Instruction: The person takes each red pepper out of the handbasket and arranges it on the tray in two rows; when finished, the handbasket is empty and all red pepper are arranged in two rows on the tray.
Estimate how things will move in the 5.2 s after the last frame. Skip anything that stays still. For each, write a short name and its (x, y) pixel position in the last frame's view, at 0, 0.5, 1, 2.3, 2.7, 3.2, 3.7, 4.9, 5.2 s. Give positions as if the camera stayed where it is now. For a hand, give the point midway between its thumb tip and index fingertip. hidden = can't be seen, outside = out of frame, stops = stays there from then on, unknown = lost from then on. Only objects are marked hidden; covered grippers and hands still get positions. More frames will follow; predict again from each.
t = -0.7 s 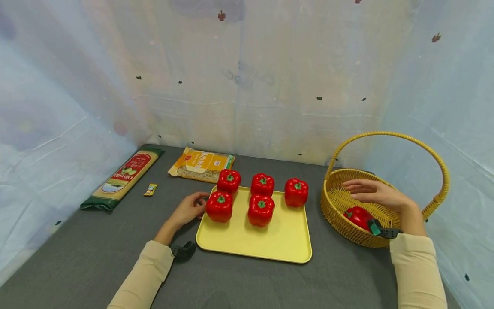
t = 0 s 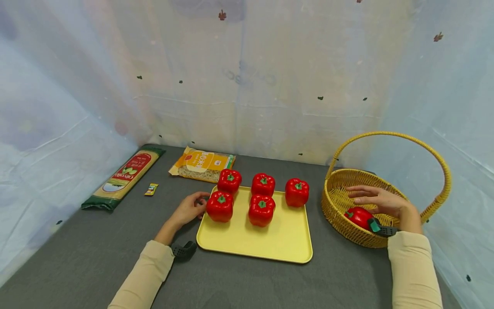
red bell pepper: (360, 220) (360, 220) (359, 219) (358, 200) (355, 187) (338, 192) (325, 199) (303, 213) (301, 214)
right hand: (351, 195) (349, 204) (350, 208) (357, 192) (358, 181) (340, 185) (326, 193) (302, 211) (299, 213)

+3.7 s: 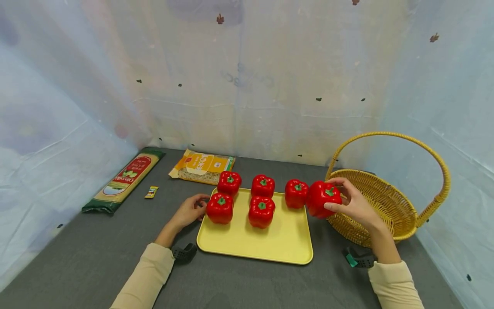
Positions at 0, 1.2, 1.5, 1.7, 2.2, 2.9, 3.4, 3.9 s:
red bell pepper: (323, 200) (303, 214) (300, 215) stops
right hand: (325, 194) (302, 212) stops

